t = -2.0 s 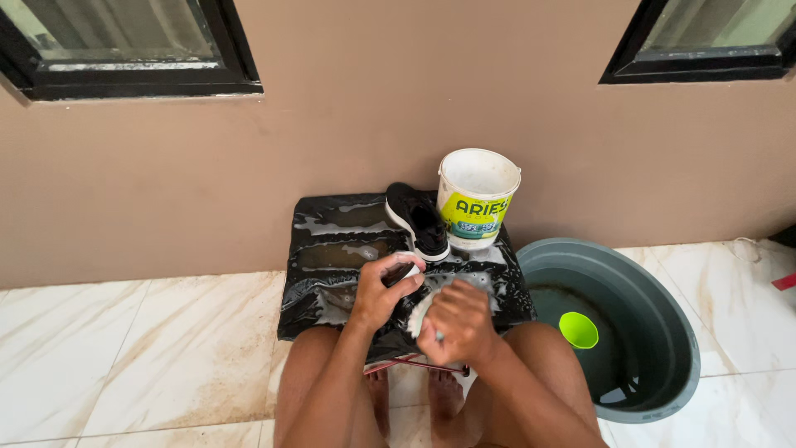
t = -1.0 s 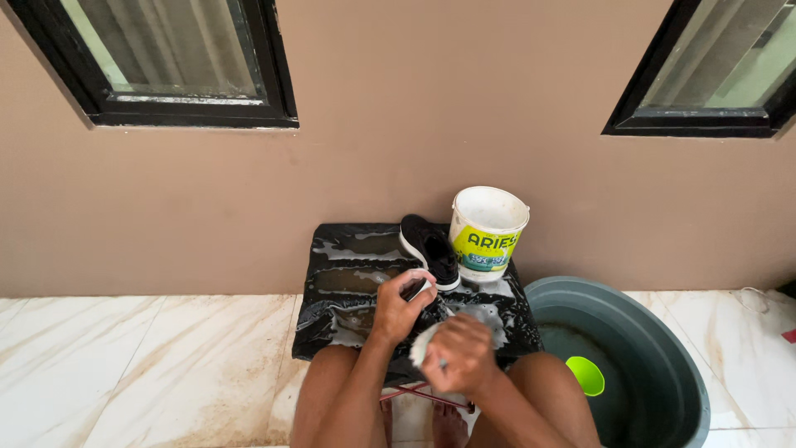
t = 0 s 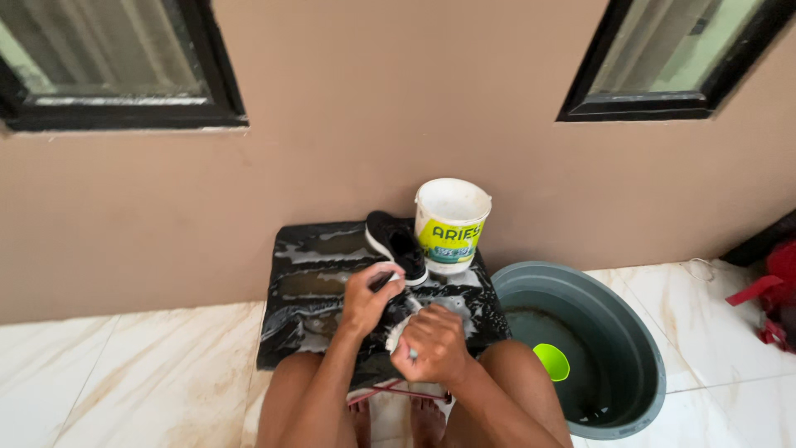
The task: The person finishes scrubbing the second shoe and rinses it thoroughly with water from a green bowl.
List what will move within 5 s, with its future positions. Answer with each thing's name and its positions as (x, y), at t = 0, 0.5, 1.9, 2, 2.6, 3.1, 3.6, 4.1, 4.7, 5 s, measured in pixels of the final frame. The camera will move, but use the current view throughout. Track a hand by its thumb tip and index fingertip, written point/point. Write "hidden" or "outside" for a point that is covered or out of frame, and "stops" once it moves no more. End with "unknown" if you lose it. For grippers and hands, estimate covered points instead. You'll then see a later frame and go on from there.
black sneaker with white sole: (393, 306) (390, 302) (390, 320) (384, 315) (393, 321) (391, 322) (392, 333) (386, 332) (387, 339) (382, 333)
pale green scrub brush: (402, 339) (402, 334) (403, 315) (391, 325) (415, 307) (412, 301) (392, 317) (407, 322) (409, 312) (389, 345)
left hand: (405, 283)/(404, 271) (399, 279)/(401, 274) (396, 274)/(412, 278) (405, 275)/(418, 278) (390, 278)/(407, 283) (382, 276)/(402, 282) (391, 285)/(404, 292) (377, 287)/(395, 289) (386, 292)/(403, 296) (385, 292)/(403, 294)
right hand: (397, 334)/(415, 350) (404, 328)/(421, 345) (403, 296)/(415, 315) (382, 314)/(398, 329) (426, 286)/(430, 307) (424, 280)/(427, 301) (400, 289)/(409, 316) (413, 305)/(417, 324) (425, 289)/(425, 311) (392, 319)/(400, 339)

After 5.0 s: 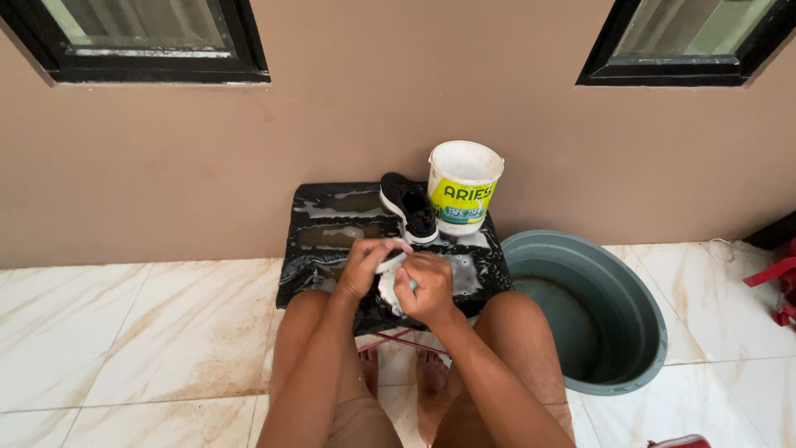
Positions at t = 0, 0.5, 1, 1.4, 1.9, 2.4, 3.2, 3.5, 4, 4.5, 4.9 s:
black sneaker with white sole: (389, 281) (393, 284) (392, 277) (388, 268) (386, 267) (391, 265) (394, 276) (387, 271) (388, 266) (381, 250) (398, 245)
pale green scrub brush: (394, 289) (405, 277) (408, 262) (396, 264) (386, 278) (391, 278) (412, 270) (414, 262) (415, 264) (424, 264) (429, 249)
left hand: (394, 244)/(411, 248) (399, 241)/(416, 249) (389, 230)/(409, 242) (388, 221)/(410, 235) (387, 220)/(409, 236) (389, 223)/(409, 241) (388, 225)/(413, 242) (365, 217)/(398, 231) (367, 214)/(395, 227) (347, 200)/(368, 207) (368, 208)/(370, 209)
right hand: (398, 265)/(405, 285) (412, 262)/(418, 281) (422, 238)/(422, 259) (407, 242)/(412, 269) (390, 255)/(403, 281) (398, 258)/(412, 279) (425, 247)/(428, 272) (429, 242)/(435, 267) (432, 243)/(435, 270) (434, 236)/(428, 257) (435, 237)/(431, 245)

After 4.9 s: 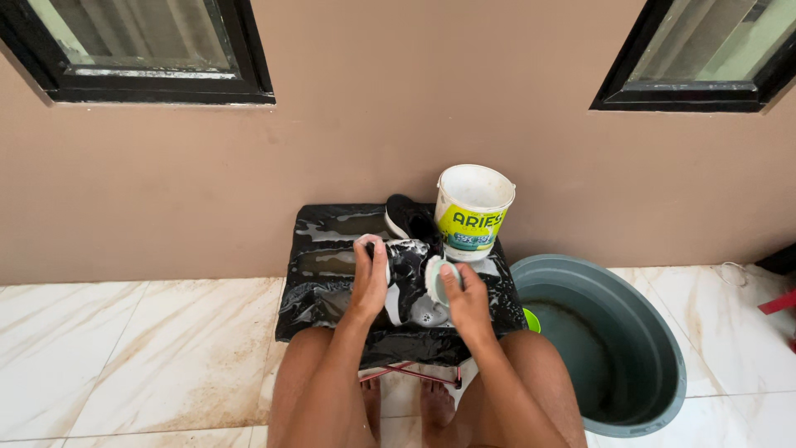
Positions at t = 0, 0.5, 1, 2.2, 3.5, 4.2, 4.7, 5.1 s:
black sneaker with white sole: (407, 276) (404, 264) (400, 264) (404, 276) (419, 287) stops
pale green scrub brush: (439, 280) (417, 290) (417, 287) (424, 283) (444, 263) (468, 268) (450, 273) (444, 273)
left hand: (376, 237)/(377, 236) (391, 250)/(373, 244) (383, 251)/(373, 247) (399, 260)/(383, 246) (402, 266)/(403, 260) (395, 269)/(408, 263) (392, 263)/(410, 257) (376, 266)/(411, 250)
right hand: (445, 268)/(440, 276) (409, 278)/(418, 285) (416, 278)/(418, 290) (427, 267)/(424, 283) (460, 246)/(446, 263) (480, 249)/(482, 269) (457, 257)/(463, 275) (447, 259)/(456, 276)

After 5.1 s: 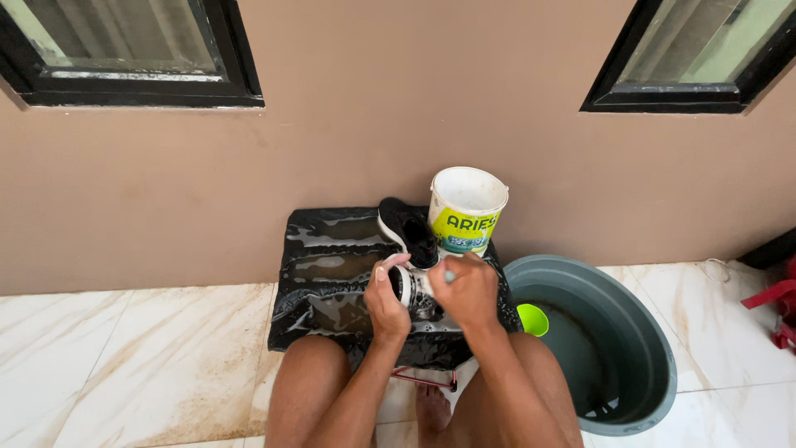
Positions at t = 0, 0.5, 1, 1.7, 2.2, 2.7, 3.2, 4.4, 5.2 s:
black sneaker with white sole: (419, 295) (408, 294) (408, 289) (408, 295) (408, 296) (403, 290) (404, 290) (413, 298) (402, 296)
pale green scrub brush: (439, 279) (425, 289) (426, 302) (435, 304) (447, 287) (427, 285) (424, 297) (439, 280) (445, 299)
left hand: (371, 273)/(405, 255) (379, 271)/(411, 259) (387, 278)/(418, 253) (365, 268)/(396, 256) (355, 265)/(387, 256) (371, 267)/(405, 267) (378, 265)/(416, 272) (374, 257)/(410, 268) (357, 246)/(397, 261)
right hand: (442, 264)/(451, 282) (425, 274)/(430, 291) (416, 284)/(425, 304) (433, 288)/(435, 305) (454, 269)/(454, 292) (425, 271)/(431, 287) (414, 285)/(427, 304) (429, 262)/(448, 280) (443, 282)/(455, 304)

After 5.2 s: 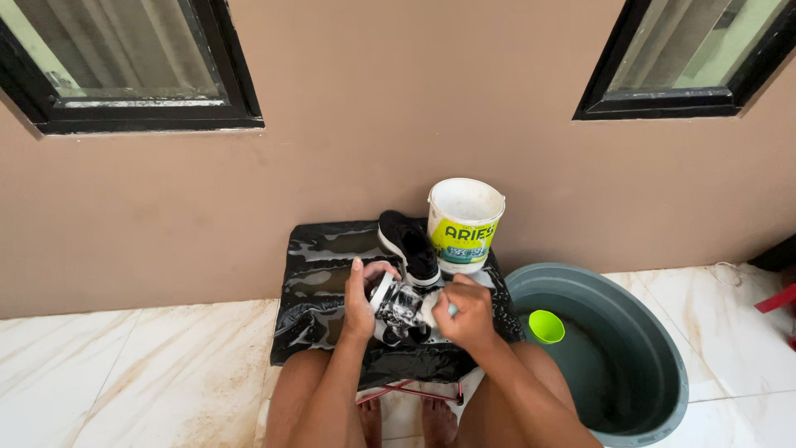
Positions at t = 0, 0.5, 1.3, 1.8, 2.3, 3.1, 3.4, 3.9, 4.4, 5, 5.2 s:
black sneaker with white sole: (400, 307) (398, 308) (393, 309) (399, 316) (399, 295) (389, 284) (371, 286) (361, 298) stops
pale green scrub brush: (435, 309) (432, 313) (419, 314) (438, 289) (475, 295) (475, 302) stops
small lime green bowl: (546, 326) (546, 326) (546, 326) (546, 326) (546, 326) (546, 326) (546, 326) (546, 326) (553, 352) (519, 379) (530, 345)
left hand: (355, 260)/(396, 273) (359, 261)/(395, 278) (356, 258)/(395, 272) (364, 262)/(403, 279) (397, 273)/(380, 258) (390, 271)/(359, 249) (331, 243)/(336, 256) (315, 252)/(333, 244) (501, 319)/(503, 310) (523, 337)/(518, 326) (494, 314)/(498, 304)
right hand: (440, 293)/(452, 314) (439, 297)/(449, 319) (431, 303)/(442, 321) (450, 271)/(457, 290) (463, 290)/(472, 284) (550, 342)/(565, 352) (562, 380)/(571, 396) (522, 369)/(543, 367) (560, 370)/(560, 344) (515, 409)/(524, 396) (535, 349)/(538, 358)

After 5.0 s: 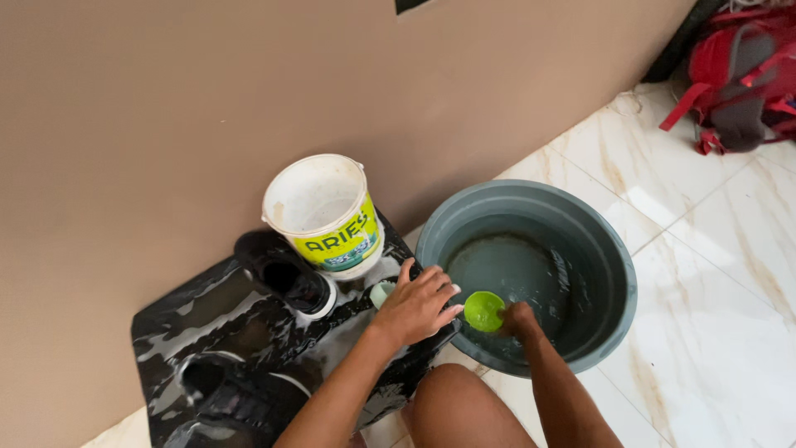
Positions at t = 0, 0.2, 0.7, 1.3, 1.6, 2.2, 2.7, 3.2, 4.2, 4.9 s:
black sneaker with white sole: (243, 401) (243, 401) (251, 385) (263, 409) (271, 394) (274, 390) (281, 388) (277, 398) (290, 392) (264, 430)
small lime green bowl: (484, 311) (480, 277) (441, 205) (332, 234) (306, 266) (292, 263) (294, 259) (300, 257) (292, 267) (280, 279)
left hand: (461, 305)/(453, 290) (418, 305)/(417, 289) (299, 436)/(330, 360) (304, 357)/(269, 299) (318, 345)/(272, 294) (306, 323)/(275, 299) (291, 334)/(252, 286) (294, 332)/(277, 295) (324, 338)/(288, 310) (321, 346)/(275, 311)
right hand: (492, 334)/(496, 315) (487, 271)/(494, 277) (450, 230)/(473, 208) (354, 215)/(357, 212) (325, 242)/(328, 241) (311, 241)/(323, 233) (312, 239)/(324, 230) (319, 235)/(330, 224) (317, 243)/(318, 240) (309, 252)/(308, 253)

